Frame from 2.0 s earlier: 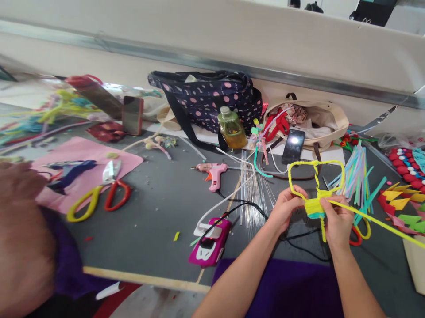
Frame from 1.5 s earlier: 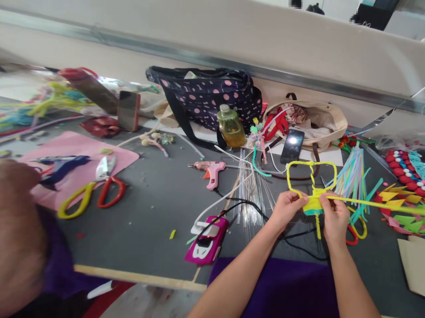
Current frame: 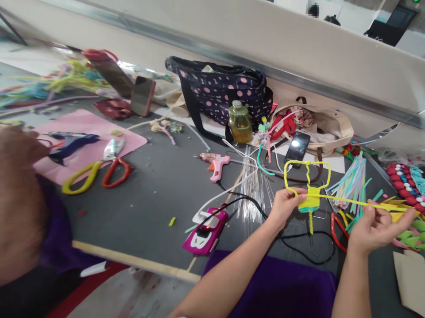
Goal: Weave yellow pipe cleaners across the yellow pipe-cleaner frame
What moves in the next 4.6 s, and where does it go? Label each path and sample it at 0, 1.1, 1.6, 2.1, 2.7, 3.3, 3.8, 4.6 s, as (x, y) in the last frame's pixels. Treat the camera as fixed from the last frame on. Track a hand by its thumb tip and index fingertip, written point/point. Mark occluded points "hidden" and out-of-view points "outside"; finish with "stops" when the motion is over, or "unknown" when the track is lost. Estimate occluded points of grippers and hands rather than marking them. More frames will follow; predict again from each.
long yellow pipe cleaner: (359, 203) (333, 196) (331, 226) (335, 232) (327, 231) (323, 231) (324, 227) (325, 220)
right hand: (371, 207)/(413, 212) (351, 203)/(349, 200) (330, 214)/(328, 211) (325, 206)/(323, 203) (321, 209)/(318, 205) (319, 210)/(315, 207) (318, 210)/(314, 208) (316, 208)/(316, 205)

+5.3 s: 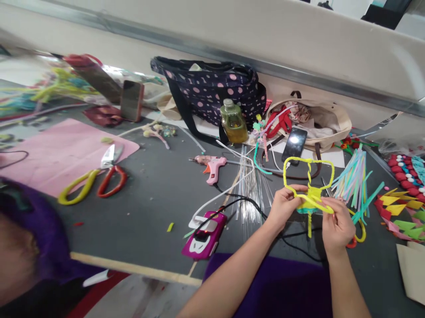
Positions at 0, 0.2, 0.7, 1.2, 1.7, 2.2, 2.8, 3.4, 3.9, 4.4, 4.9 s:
yellow pipe-cleaner frame: (309, 186) (312, 188) (320, 185) (333, 185) (335, 184) (320, 186) (320, 187) (314, 191) (310, 190) (317, 182) (323, 180)
long yellow pipe cleaner: (321, 208) (322, 196) (320, 195) (298, 185) (298, 209) (284, 241) (280, 239) (275, 237) (275, 241) (279, 211) (283, 189)
left hand: (308, 199)/(308, 190) (312, 201)/(312, 194) (309, 202)/(312, 190) (291, 185)/(290, 188) (293, 184)/(296, 175) (323, 198)/(325, 198) (323, 200)/(319, 201) (315, 201)/(313, 201) (307, 196)/(309, 200) (307, 191)/(309, 187) (310, 182)/(306, 178)
right hand: (323, 206)/(320, 203) (320, 200)/(325, 192) (322, 201)/(318, 195) (338, 202)/(334, 198) (337, 198)/(331, 190) (327, 205)/(320, 193) (323, 202)/(320, 195) (320, 208)/(315, 196) (316, 207)/(312, 195) (319, 199)/(317, 188) (319, 199)/(317, 190)

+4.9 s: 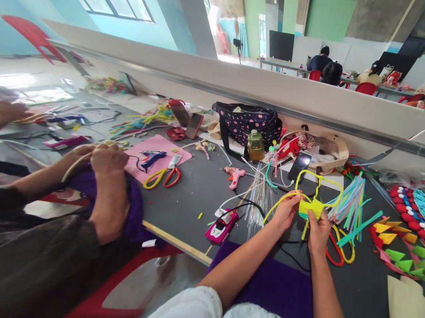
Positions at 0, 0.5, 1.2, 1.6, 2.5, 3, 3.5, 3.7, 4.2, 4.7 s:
yellow pipe-cleaner frame: (316, 197) (316, 197) (318, 198) (322, 198) (332, 199) (321, 200) (327, 199) (326, 199) (320, 200) (321, 201)
long yellow pipe cleaner: (282, 199) (284, 194) (298, 193) (291, 192) (304, 193) (295, 190) (284, 191) (292, 193) (280, 205) (283, 200)
left hand: (302, 196)/(301, 194) (308, 197)/(299, 193) (302, 191)/(306, 193) (292, 191)/(302, 193) (310, 199)/(310, 204) (290, 192)/(293, 191) (287, 189)/(288, 190) (291, 195)/(293, 191) (300, 201)/(303, 202) (301, 202)/(303, 204)
right hand: (310, 212)/(311, 206) (308, 213)/(309, 209) (312, 212)/(314, 207) (317, 212)/(318, 208) (323, 214)/(326, 208) (313, 216)/(317, 211) (322, 214)/(324, 210) (319, 213)/(322, 208) (316, 214)/(318, 208) (316, 214)/(318, 209)

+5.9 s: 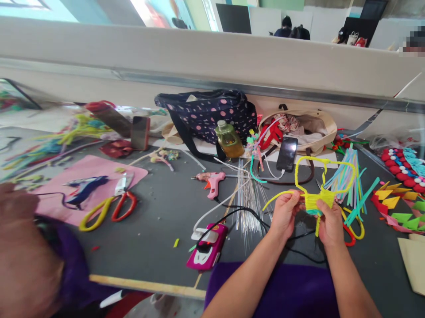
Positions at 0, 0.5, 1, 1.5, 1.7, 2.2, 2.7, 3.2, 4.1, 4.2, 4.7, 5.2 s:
yellow pipe-cleaner frame: (323, 187) (321, 189) (321, 189) (318, 191) (316, 191) (319, 192) (320, 190) (312, 185) (328, 195) (332, 196) (311, 186) (305, 185)
long yellow pipe cleaner: (282, 193) (281, 193) (281, 193) (286, 194) (286, 194) (295, 194) (307, 190) (307, 187) (323, 198) (321, 189) (335, 214) (330, 202)
left hand: (301, 192)/(302, 195) (300, 192)/(301, 196) (299, 192)/(300, 196) (300, 195)/(301, 195) (300, 195)/(301, 195) (302, 196)/(296, 198) (307, 198)/(303, 198) (302, 196)/(301, 197) (316, 212)/(317, 215) (314, 208)/(313, 212) (299, 193)/(297, 197) (294, 190)/(295, 190)
right hand: (316, 200)/(315, 196) (317, 200)/(316, 196) (317, 200)/(316, 197) (314, 204)/(313, 201) (312, 206)/(312, 203) (312, 207)/(314, 202) (314, 203)/(316, 200) (323, 199)/(330, 190) (323, 210)/(328, 195) (327, 209)/(337, 194) (335, 212)/(339, 203) (342, 202)/(335, 200)

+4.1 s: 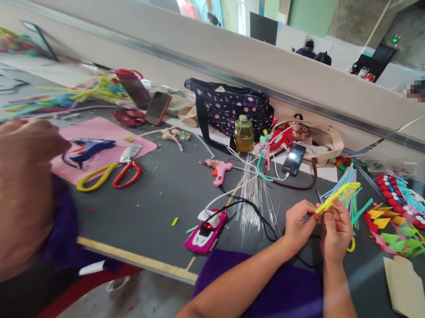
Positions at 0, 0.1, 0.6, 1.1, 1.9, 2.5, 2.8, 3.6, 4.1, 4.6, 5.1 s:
yellow pipe-cleaner frame: (334, 201) (337, 202) (319, 191) (314, 189) (319, 192) (318, 192) (320, 196) (323, 198) (316, 192) (322, 197) (322, 198)
long yellow pipe cleaner: (329, 203) (328, 195) (339, 219) (334, 208) (311, 217) (319, 200) (314, 193) (315, 199) (315, 197) (320, 205) (320, 204)
left hand: (321, 214)/(321, 218) (320, 211)/(318, 215) (307, 196)/(303, 199) (305, 192)/(303, 192) (309, 195)/(305, 195) (308, 193)/(304, 196) (309, 194)/(303, 198) (312, 198)/(305, 200) (305, 191)/(298, 195) (312, 197)/(305, 202) (312, 196)/(310, 204)
right hand: (328, 214)/(333, 202) (332, 213)/(341, 203) (339, 216)/(342, 210) (346, 210)/(338, 208) (320, 208)/(316, 217) (337, 204)/(328, 210) (319, 207)/(320, 201) (319, 211)/(322, 205) (335, 203)/(332, 204) (327, 204)/(324, 203) (328, 204)/(326, 205)

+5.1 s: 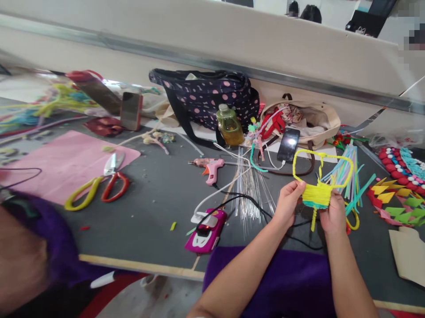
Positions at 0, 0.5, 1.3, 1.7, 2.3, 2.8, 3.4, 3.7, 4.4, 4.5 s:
yellow pipe-cleaner frame: (319, 183) (320, 184) (318, 185) (316, 186) (332, 201) (321, 192) (324, 191) (321, 188) (326, 189) (326, 191)
long yellow pipe cleaner: (319, 188) (321, 188) (320, 190) (319, 191) (324, 195) (328, 199) (304, 183) (315, 180) (310, 194) (303, 189)
left hand: (307, 182)/(307, 190) (311, 185)/(308, 194) (312, 188)/(309, 194) (315, 192)/(312, 192) (327, 209)/(323, 207) (318, 197)/(314, 196) (320, 199)/(315, 204) (317, 196)/(314, 197) (316, 197)/(317, 196) (317, 198)/(321, 202)
right hand: (326, 188)/(325, 189) (325, 189)/(325, 189) (321, 191)/(321, 190) (318, 194)/(319, 190) unknown

